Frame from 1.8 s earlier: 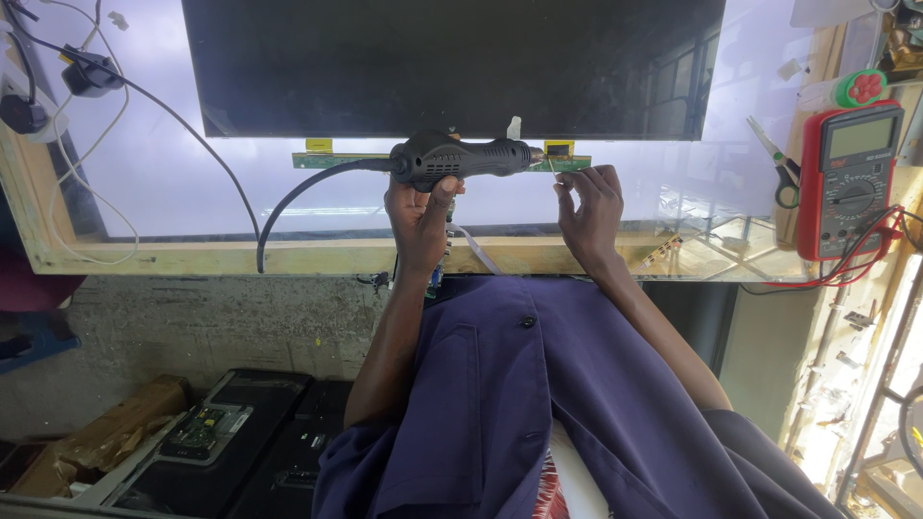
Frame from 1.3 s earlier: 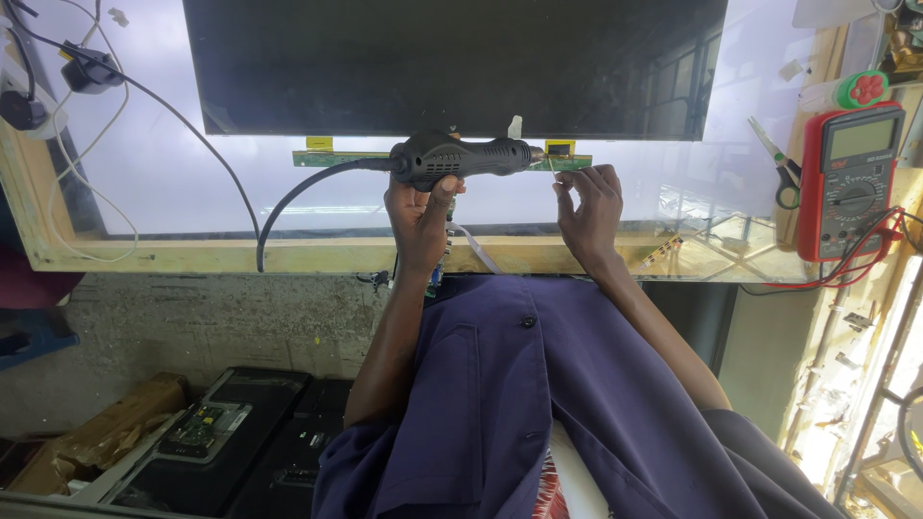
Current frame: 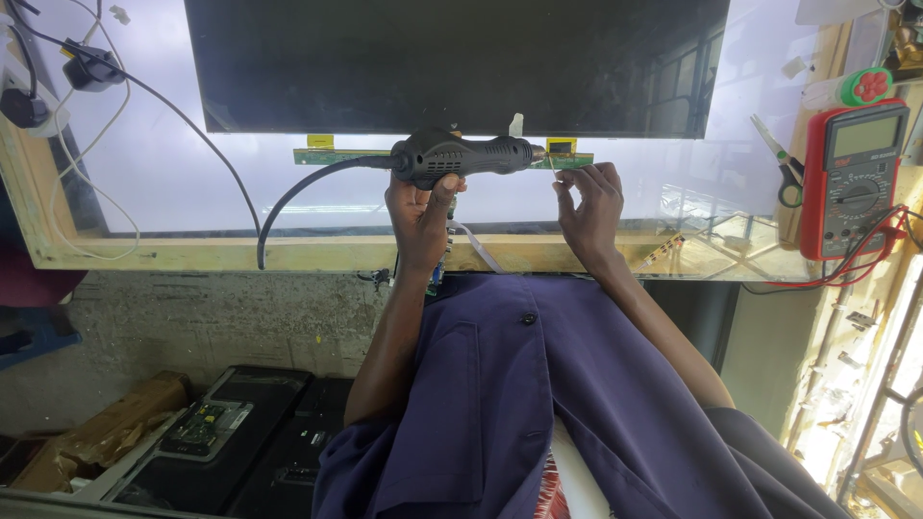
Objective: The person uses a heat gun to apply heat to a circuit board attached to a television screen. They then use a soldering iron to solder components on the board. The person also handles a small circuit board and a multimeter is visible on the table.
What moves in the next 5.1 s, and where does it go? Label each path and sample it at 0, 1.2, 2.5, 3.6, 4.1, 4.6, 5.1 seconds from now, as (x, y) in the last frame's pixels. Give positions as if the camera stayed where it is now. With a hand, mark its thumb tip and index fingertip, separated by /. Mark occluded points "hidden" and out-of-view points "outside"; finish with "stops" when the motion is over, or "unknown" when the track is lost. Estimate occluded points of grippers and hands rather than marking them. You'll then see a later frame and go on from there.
black heat gun: (466, 154) (462, 156) (15, 81) outside outside stops
thin wooden stick: (554, 166) (552, 167) (601, 157) (622, 170) (605, 161) (586, 166) (604, 158)
left hand: (450, 176)/(449, 164) (447, 178)/(444, 165) (12, 176)/(30, 150) outside outside (297, 203)/(307, 197) (356, 189)/(357, 178)
right hand: (558, 183)/(557, 182) (557, 183)/(555, 182) (603, 179)/(605, 173) (607, 194)/(618, 180) (599, 181)/(602, 177) (586, 181)/(585, 178) (603, 177)/(606, 163)

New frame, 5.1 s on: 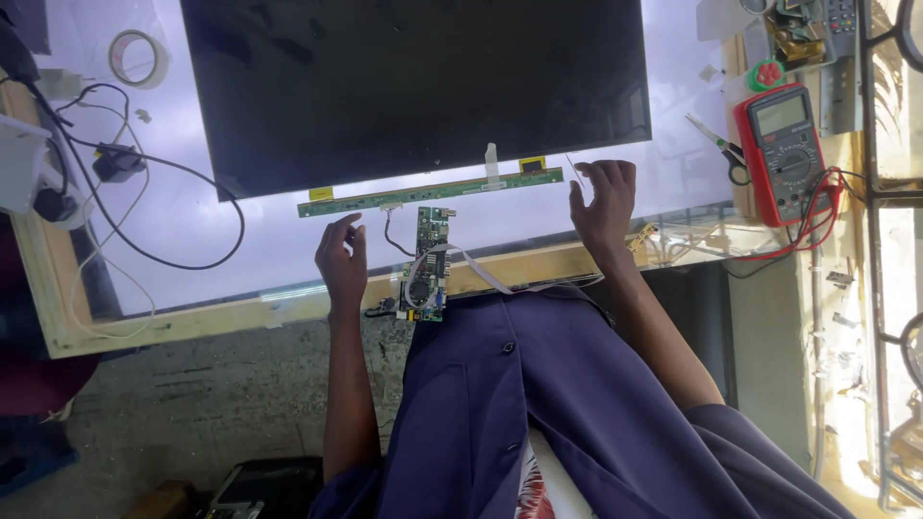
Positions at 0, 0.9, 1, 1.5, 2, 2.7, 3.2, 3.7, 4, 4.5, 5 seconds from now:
small tan button circuit board: (643, 235) (643, 235) (643, 235) (656, 230) (629, 224) (610, 230) stops
left hand: (358, 225)/(359, 215) (389, 204)/(389, 190) (390, 204)/(389, 190) (360, 221)/(368, 210) (342, 237)/(349, 231) (315, 257)/(322, 251) (317, 258)/(321, 253) stops
right hand: (576, 181)/(576, 168) (556, 182)/(557, 173) (558, 181)/(557, 172) (636, 207)/(636, 199) (626, 228)/(634, 225) (610, 231)/(629, 231) (604, 231)/(621, 232) (604, 224)/(616, 236) stops

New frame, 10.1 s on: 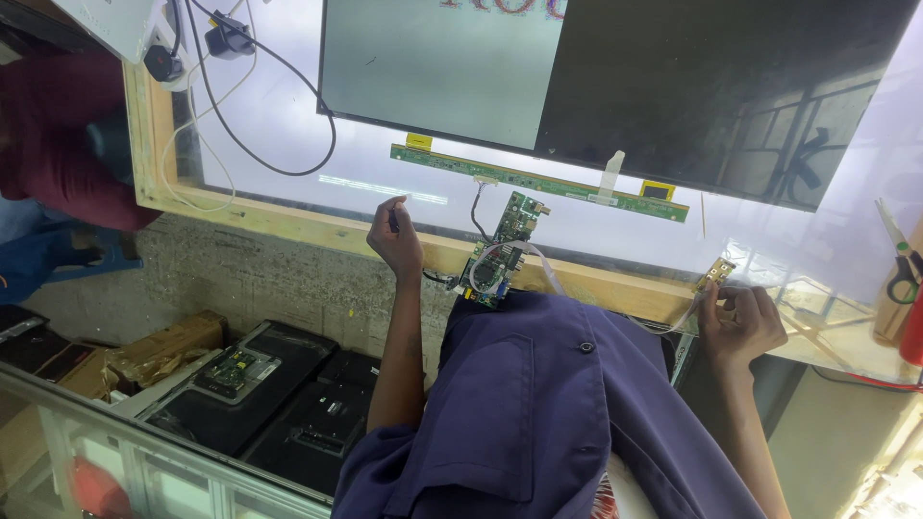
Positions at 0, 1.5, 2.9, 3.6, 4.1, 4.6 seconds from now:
small tan button circuit board: (714, 275) (716, 276) (720, 277) (722, 274) (666, 274) (570, 273)
left hand: (395, 206)/(407, 199) (395, 207)/(405, 201) (402, 208)/(409, 202) (386, 201)/(397, 195) outside outside

